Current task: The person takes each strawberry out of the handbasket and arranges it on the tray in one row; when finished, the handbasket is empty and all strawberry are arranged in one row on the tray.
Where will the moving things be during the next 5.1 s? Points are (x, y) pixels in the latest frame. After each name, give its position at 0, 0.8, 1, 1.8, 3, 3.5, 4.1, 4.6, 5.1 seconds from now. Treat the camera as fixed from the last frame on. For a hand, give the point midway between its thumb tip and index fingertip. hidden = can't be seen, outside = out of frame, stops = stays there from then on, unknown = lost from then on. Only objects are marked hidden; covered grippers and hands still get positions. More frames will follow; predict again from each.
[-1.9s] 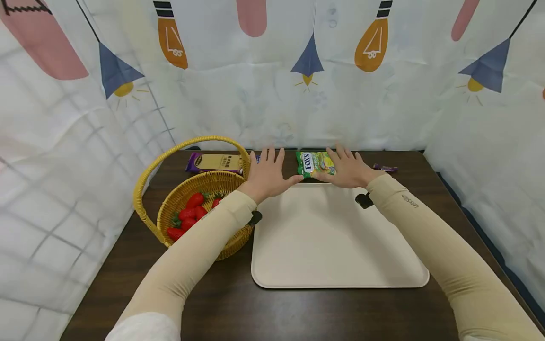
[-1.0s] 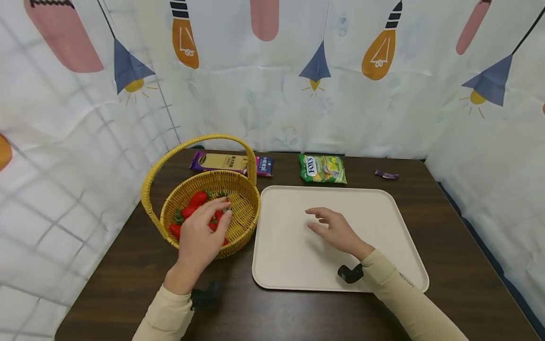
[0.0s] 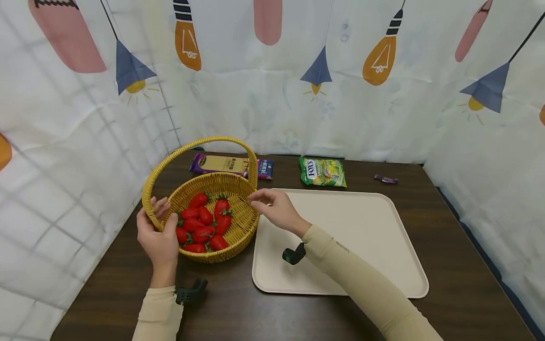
red strawberry: (218, 242) (218, 242) (218, 242) (220, 244) (224, 228) (240, 223) (268, 210) (283, 208) (282, 213)
right hand: (241, 202) (200, 225) (202, 233) (205, 250) (208, 228) (224, 222) (256, 206) (271, 204) (270, 209)

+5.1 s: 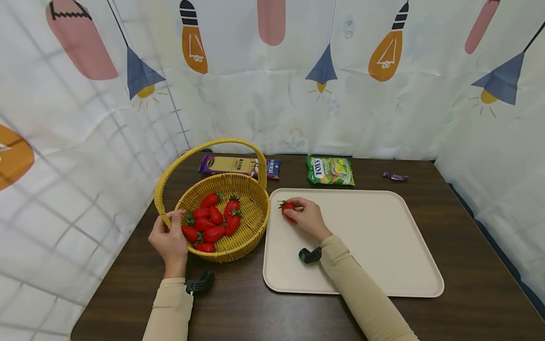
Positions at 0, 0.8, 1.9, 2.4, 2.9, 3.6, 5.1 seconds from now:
right hand: (278, 208) (276, 211) (277, 206) (258, 194) (215, 215) (210, 241) (202, 251)

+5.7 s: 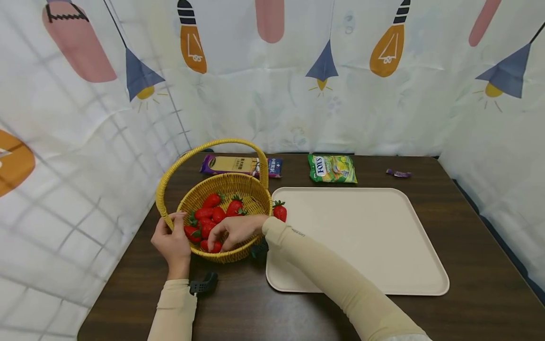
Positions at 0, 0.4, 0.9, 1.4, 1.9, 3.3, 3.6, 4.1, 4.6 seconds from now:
red strawberry: (211, 246) (211, 244) (225, 227) (240, 217) (250, 211) (299, 206) (302, 210) (298, 213) (294, 214)
right hand: (207, 254) (206, 246) (210, 232) (228, 219) (236, 212) (288, 202) (290, 206) (288, 210) (285, 211)

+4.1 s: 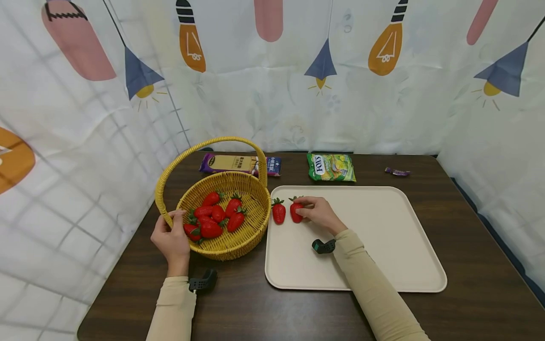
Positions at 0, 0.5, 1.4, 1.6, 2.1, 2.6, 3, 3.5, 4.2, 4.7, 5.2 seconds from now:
red strawberry: (235, 222) (235, 222) (235, 222) (235, 222) (235, 222) (235, 222) (235, 222) (234, 227) (231, 237) (231, 242) (229, 238)
right hand: (287, 208) (284, 210) (293, 197) (288, 191) (244, 198) (221, 207) (219, 211) (219, 221) (220, 240) (221, 247) (219, 241)

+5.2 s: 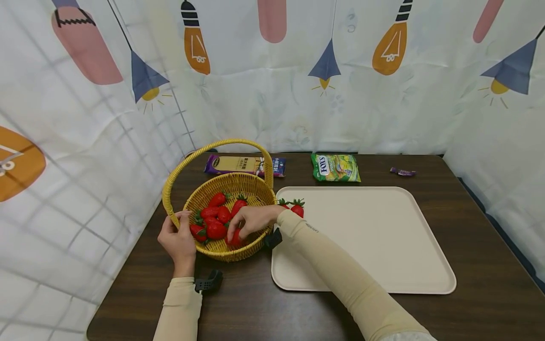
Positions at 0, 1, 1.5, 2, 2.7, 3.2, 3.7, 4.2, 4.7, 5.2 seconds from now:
red strawberry: (235, 239) (258, 205) (283, 202) (308, 189) (325, 194) (324, 200) (320, 210) (318, 211) (313, 213) (311, 213)
right hand: (225, 242) (251, 204) (274, 201) (302, 186) (319, 189) (316, 193) (308, 204) (309, 207) (305, 210) (304, 210)

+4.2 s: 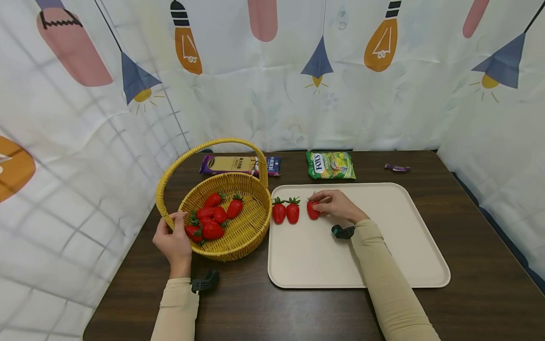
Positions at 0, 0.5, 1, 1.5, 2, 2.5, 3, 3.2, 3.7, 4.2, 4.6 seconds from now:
red strawberry: (212, 230) (212, 230) (212, 230) (212, 230) (212, 230) (212, 230) (212, 230) (212, 230) (212, 232) (213, 245) (213, 246)
right hand: (304, 205) (301, 208) (300, 208) (307, 196) (301, 187) (251, 196) (209, 213) (203, 215) (202, 227) (202, 246) (202, 250)

